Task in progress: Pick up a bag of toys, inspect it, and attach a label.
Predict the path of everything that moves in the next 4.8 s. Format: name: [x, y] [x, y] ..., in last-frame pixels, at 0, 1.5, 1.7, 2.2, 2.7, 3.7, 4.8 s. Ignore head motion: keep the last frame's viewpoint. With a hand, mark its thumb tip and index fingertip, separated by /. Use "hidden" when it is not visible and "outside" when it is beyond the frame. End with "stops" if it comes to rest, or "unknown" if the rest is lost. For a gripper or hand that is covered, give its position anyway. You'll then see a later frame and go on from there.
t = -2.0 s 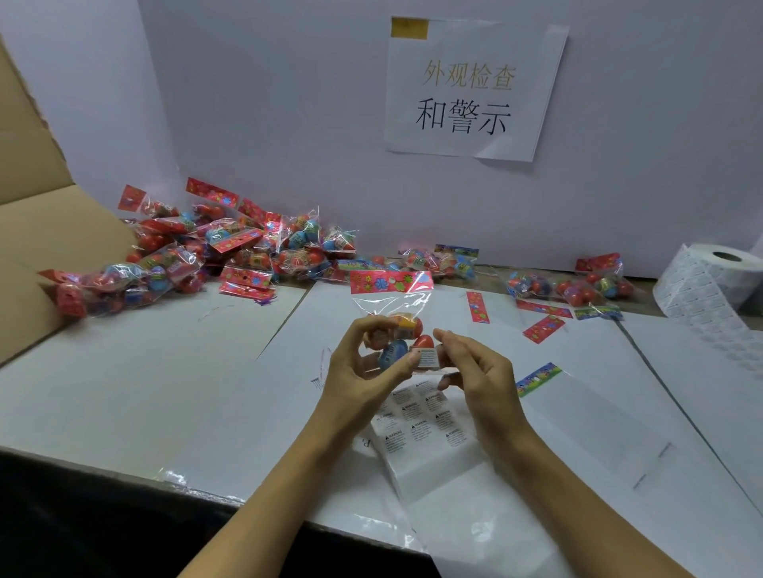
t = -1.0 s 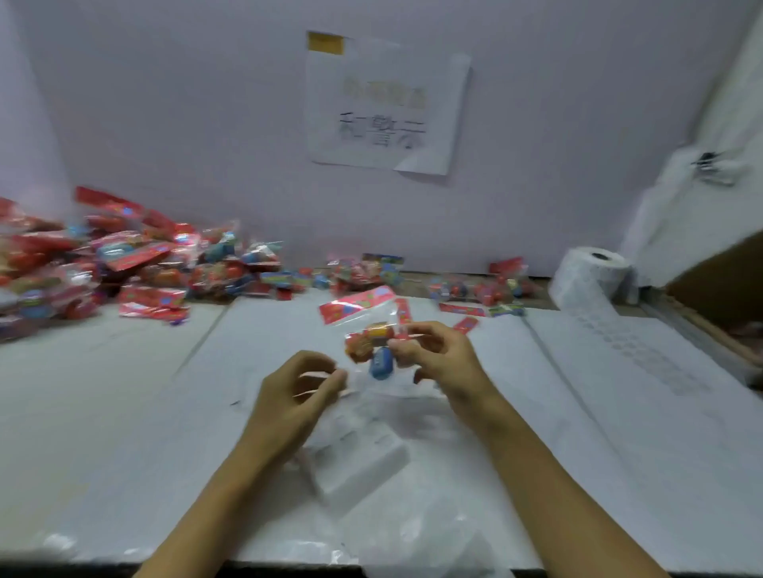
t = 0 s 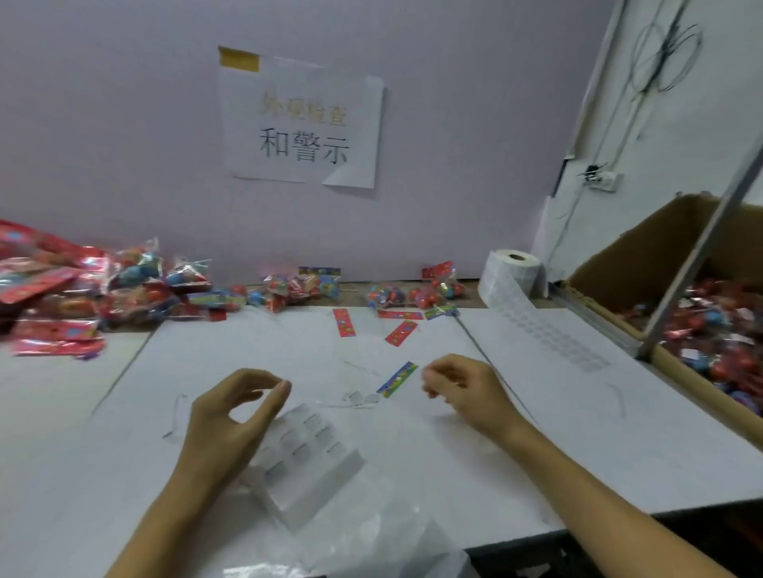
toy egg bag with blue header: [387, 296] [289, 401] [299, 406] [284, 404] [276, 368] [306, 359] [257, 347]
left hand: [294, 387]/[289, 384] [282, 381]/[266, 376] [291, 390]/[289, 387] [276, 386]/[272, 393] [275, 385]/[266, 360] [273, 374]/[258, 352] [278, 381]/[279, 362]
right hand: [425, 377]/[425, 382] [305, 358]/[302, 363] [306, 372]/[303, 395] [300, 376]/[291, 389] [307, 373]/[311, 353] [304, 384]/[327, 338] [295, 383]/[313, 342]

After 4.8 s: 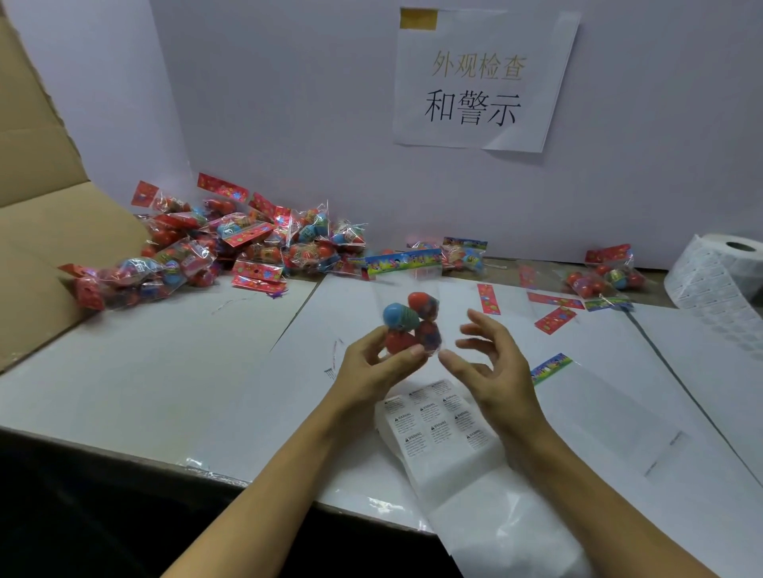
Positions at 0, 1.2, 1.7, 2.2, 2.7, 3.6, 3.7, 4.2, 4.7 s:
toy egg bag with blue header: [409, 309] [428, 302] [438, 298] [444, 312] [441, 303] [458, 351] [451, 366] [440, 374] [437, 379]
left hand: [423, 345]/[424, 327] [411, 341]/[420, 324] [418, 348]/[415, 324] [430, 340]/[425, 327] [422, 347]/[416, 322] [428, 349]/[431, 337] [434, 343]/[443, 350] [439, 350]/[442, 355] [432, 352]/[435, 347]
right hand: [439, 350]/[460, 313] [463, 336]/[440, 348] [469, 333]/[460, 346] [445, 344]/[434, 344] [458, 337]/[436, 354] [463, 330]/[450, 338] [451, 339]/[442, 351] [441, 347]/[434, 361] [443, 353]/[437, 358]

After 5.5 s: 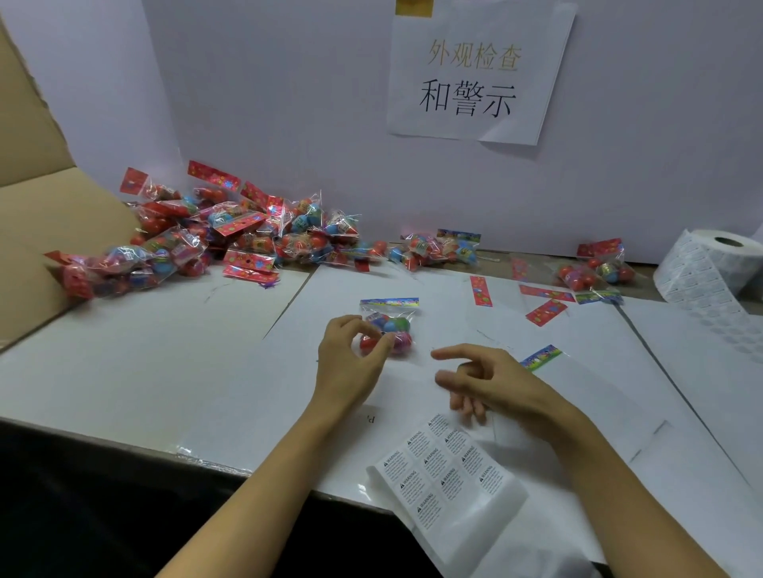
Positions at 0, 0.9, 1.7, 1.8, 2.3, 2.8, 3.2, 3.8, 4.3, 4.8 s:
toy egg bag with blue header: [389, 328] [389, 328] [389, 328] [389, 328] [389, 328] [389, 328] [389, 328] [414, 308] [441, 351] [429, 354]
white label backing sheet: [453, 495] [468, 392] [460, 401] [459, 401] [469, 395] [464, 408] [463, 413] [449, 429] stops
small white warning label: hidden hidden hidden hidden hidden hidden [439, 357] [522, 277] [499, 282] [515, 275]
left hand: [389, 335]/[382, 340] [426, 372]/[429, 367] [426, 374]/[438, 376] [428, 378]/[438, 379] [442, 373]/[428, 349] [449, 380]/[440, 366] [451, 381]/[438, 373] [399, 340]/[406, 317] [417, 336]/[413, 335] [418, 343]/[423, 347]
right hand: [436, 373]/[428, 353] [487, 321]/[502, 305] [432, 365]/[428, 355] [432, 366]/[430, 358] [543, 310]/[537, 312] [438, 359]/[441, 343] [441, 353]/[443, 354] [467, 315]/[518, 279] [440, 343]/[497, 281] [442, 340]/[505, 276]

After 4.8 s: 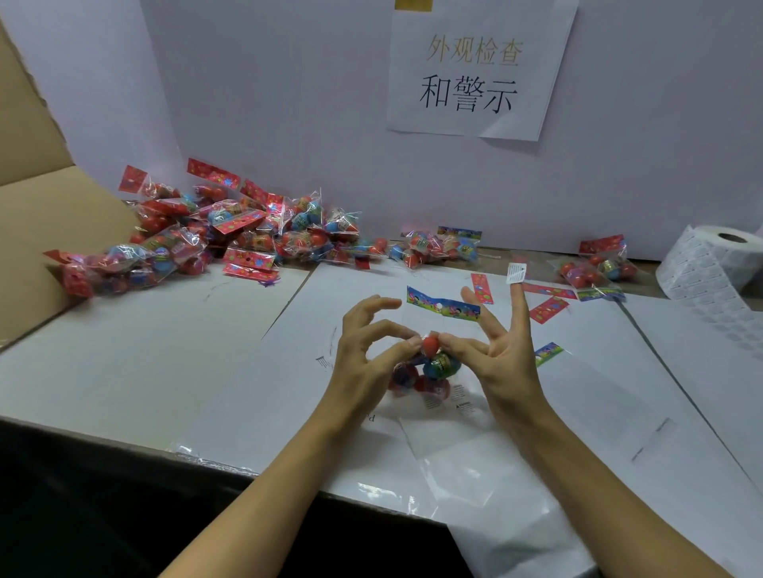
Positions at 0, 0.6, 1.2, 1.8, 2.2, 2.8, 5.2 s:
toy egg bag with blue header: [429, 353] [412, 324] [408, 318] [408, 319] [408, 319] [409, 317] hidden
small white warning label: [516, 273] [518, 274] [432, 345] [430, 346] [430, 346] [426, 344] hidden
left hand: [418, 341]/[423, 345] [422, 337]/[415, 283] [438, 360]/[427, 313] [428, 348]/[425, 311] [430, 347]/[427, 307] [418, 335]/[424, 308] [423, 355]/[429, 337]
right hand: [442, 339]/[506, 273] [477, 305]/[506, 280] [445, 340]/[441, 352] [438, 342]/[438, 344] [461, 324]/[467, 321] [443, 332]/[461, 302] [477, 367]/[471, 365]

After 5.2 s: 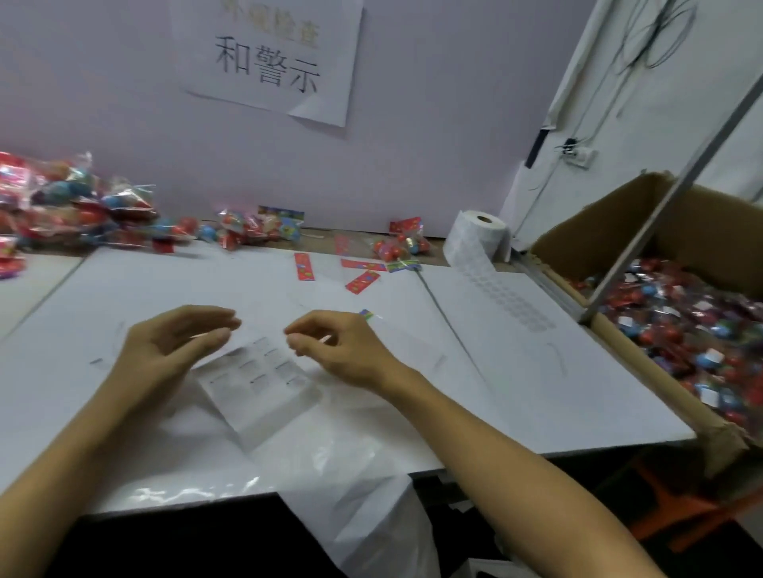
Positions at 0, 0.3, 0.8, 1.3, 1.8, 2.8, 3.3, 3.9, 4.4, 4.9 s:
toy egg bag with red header: [247, 226] [247, 226] [242, 226] [227, 231] [198, 298] [233, 322] [247, 306] [234, 285] [241, 287] [222, 298]
left hand: [230, 334]/[237, 315] [202, 331]/[208, 323] [199, 327]/[200, 321] [182, 299]/[182, 295] [182, 282]/[212, 301] [222, 313]/[243, 317] [238, 333]/[241, 319] [211, 311]/[235, 304] [217, 306]/[208, 295] [220, 302]/[227, 304]
right hand: [292, 339]/[287, 338] [237, 320]/[232, 324] [262, 249]/[255, 232] [263, 242]/[263, 234] [242, 339]/[236, 330] [253, 304]/[249, 301] [262, 286]/[257, 289] [260, 305]/[276, 303] [245, 318]/[254, 288] [239, 315]/[241, 295]

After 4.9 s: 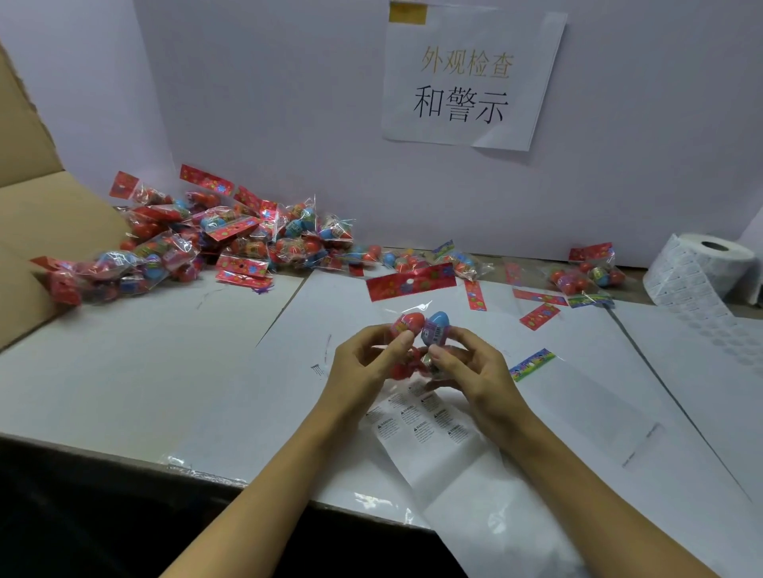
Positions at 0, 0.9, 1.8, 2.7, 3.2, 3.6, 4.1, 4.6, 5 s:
toy egg bag with red header: [417, 329] [426, 304] [413, 358] [354, 336] stops
white label backing sheet: [434, 450] [434, 450] [434, 450] [462, 405] [456, 399] [449, 409] [447, 415] [449, 409] [450, 416]
left hand: [413, 332]/[414, 332] [405, 331]/[427, 340] [402, 340]/[413, 344] [397, 324]/[373, 343] [425, 371]/[394, 343] [433, 373]/[413, 332] [424, 380]/[423, 336] [422, 382]/[428, 354] [432, 382]/[421, 333]
right hand: [428, 346]/[427, 325] [462, 325]/[432, 363] [428, 341]/[417, 355] [450, 342]/[462, 346] [460, 330]/[489, 320] [430, 376]/[437, 357] [437, 378]/[437, 380] [449, 369]/[451, 367] [431, 381]/[432, 368]

